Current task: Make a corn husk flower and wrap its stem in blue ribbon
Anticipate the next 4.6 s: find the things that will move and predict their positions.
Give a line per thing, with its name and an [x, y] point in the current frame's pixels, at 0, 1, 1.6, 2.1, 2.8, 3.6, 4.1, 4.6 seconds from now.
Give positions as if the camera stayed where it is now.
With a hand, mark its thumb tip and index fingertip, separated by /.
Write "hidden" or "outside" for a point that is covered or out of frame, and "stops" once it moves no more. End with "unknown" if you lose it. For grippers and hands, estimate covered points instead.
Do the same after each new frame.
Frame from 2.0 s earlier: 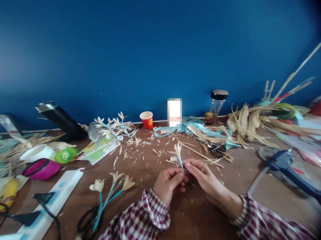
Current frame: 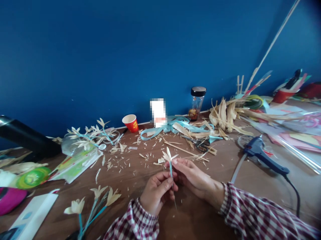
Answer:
corn husk flower with blue-wrapped stem: [171, 166] [173, 167] [173, 167] [174, 166] [176, 170] [167, 174] stops
left hand: [175, 178]/[176, 178] [176, 179]/[178, 181] [176, 180]/[178, 183] [175, 178]/[180, 184] [180, 188]/[177, 189] outside [76, 237]/[75, 239] [79, 230]/[75, 238]
right hand: [173, 161]/[168, 167] [174, 161]/[166, 168] [174, 161]/[166, 165] [175, 159]/[167, 164] [177, 162]/[171, 167] [168, 181]/[169, 184] stops

